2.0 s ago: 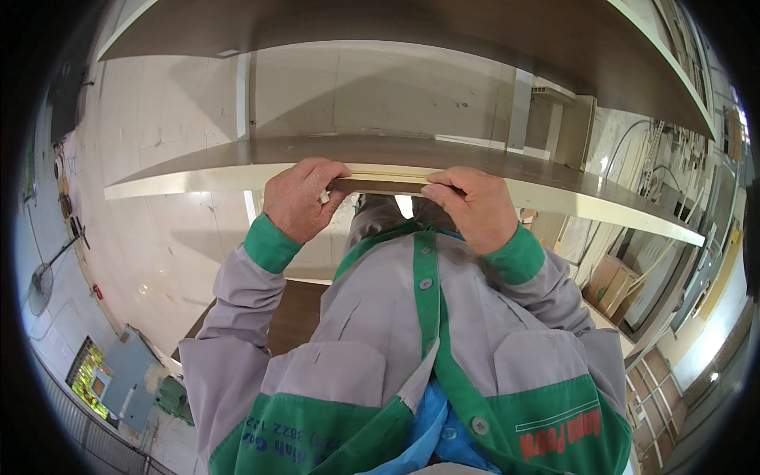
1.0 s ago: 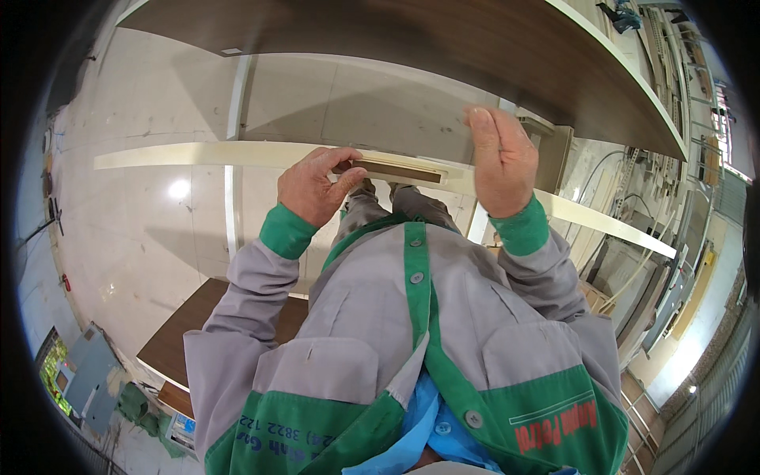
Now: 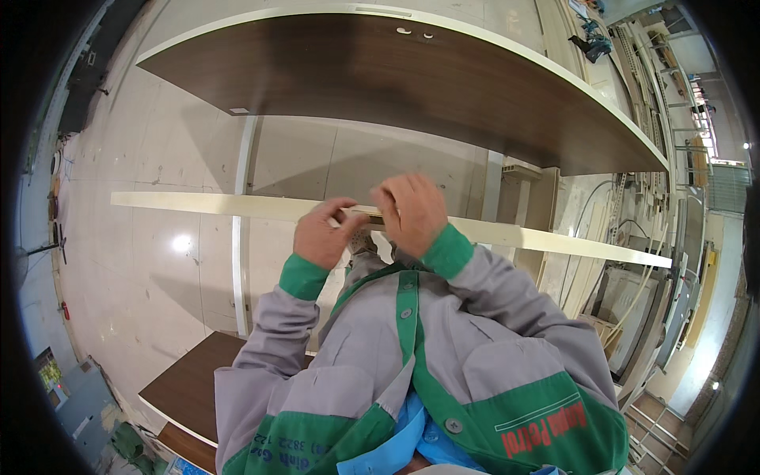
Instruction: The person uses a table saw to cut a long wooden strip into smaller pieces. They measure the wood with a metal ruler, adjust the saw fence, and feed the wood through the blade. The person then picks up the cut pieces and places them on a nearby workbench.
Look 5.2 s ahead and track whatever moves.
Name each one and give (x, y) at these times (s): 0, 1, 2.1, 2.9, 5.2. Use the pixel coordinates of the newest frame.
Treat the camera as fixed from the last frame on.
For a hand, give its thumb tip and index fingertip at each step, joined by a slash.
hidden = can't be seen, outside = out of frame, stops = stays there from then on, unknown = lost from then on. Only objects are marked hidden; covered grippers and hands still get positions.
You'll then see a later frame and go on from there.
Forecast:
short brown wooden insert strip: (372, 220) (473, 307) hidden hidden hidden
left hand: (359, 212)/(352, 204) (478, 299)/(484, 283) (577, 276)/(571, 274) (596, 314)/(595, 308) (569, 363)/(563, 358)
right hand: (371, 200)/(379, 191) (469, 324)/(479, 306) (573, 398)/(567, 398) (579, 398)/(576, 396) unknown

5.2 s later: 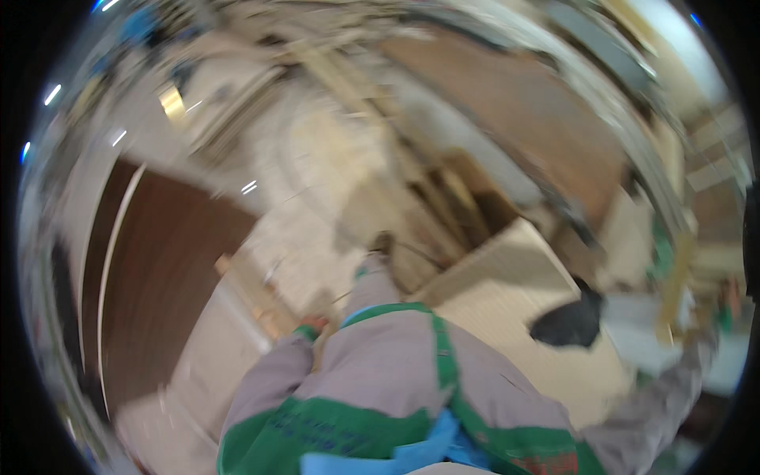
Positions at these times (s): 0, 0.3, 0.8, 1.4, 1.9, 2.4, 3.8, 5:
long pale wooden stick with brown edge: hidden (730, 281) (668, 302) hidden (735, 288) hidden (328, 204) (180, 263)
left hand: (328, 320)/(324, 320) (318, 293)/(312, 296) (333, 267)/(329, 266) (304, 301)/(298, 306) (305, 303)/(301, 305) (329, 330)/(327, 333) (251, 339)/(259, 345) (258, 345)/(264, 346)

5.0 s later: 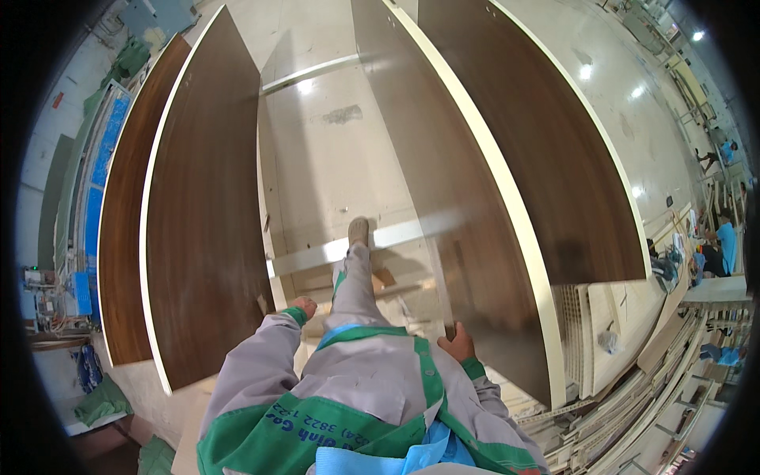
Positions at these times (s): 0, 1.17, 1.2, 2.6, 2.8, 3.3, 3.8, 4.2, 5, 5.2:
short brown wooden insert strip: hidden outside outside (388, 15) (389, 18) (390, 19) (388, 18) (391, 7) outside outside
long pale wooden stick with brown edge: (444, 297) (427, 14) (429, 14) (399, 15) (398, 16) (394, 17) (392, 11) (393, 17) stops
left hand: (313, 310)/(312, 308) outside outside (380, 1)/(394, 2) (384, 5)/(391, 4) (385, 7)/(391, 5) (373, 6)/(397, 17) (384, 6)/(391, 6) stops
right hand: (439, 337)/(449, 324) (407, 16)/(414, 23) (410, 16)/(417, 23) (361, 8)/(371, 10) (361, 10)/(371, 12) (357, 12)/(367, 15) (352, 9)/(367, 8) (357, 14)/(369, 13) stops

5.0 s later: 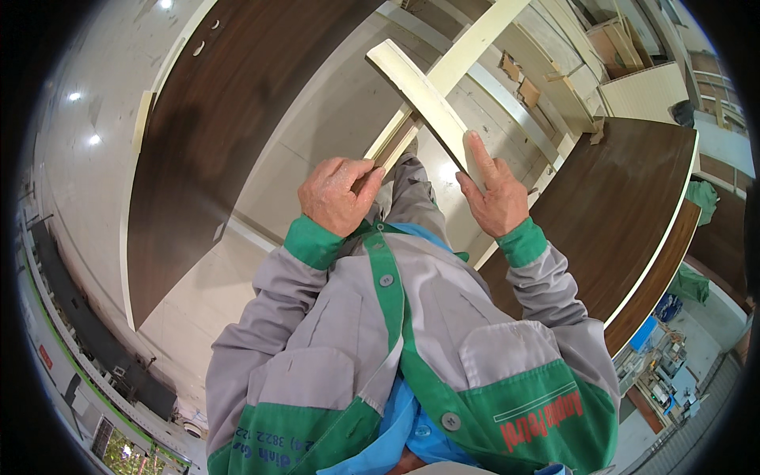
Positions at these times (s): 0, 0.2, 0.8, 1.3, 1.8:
long pale wooden stick with brown edge: (429, 109) (431, 111) (384, 162) (415, 115) (455, 92)
left hand: (377, 172)/(369, 168) (378, 172)/(369, 167) (378, 205)/(359, 166) (378, 188)/(366, 162) (378, 165)/(370, 152)
right hand: (463, 180)/(479, 133) (464, 183)/(480, 136) (439, 228)/(435, 181) (450, 202)/(461, 153) (473, 173)/(494, 128)

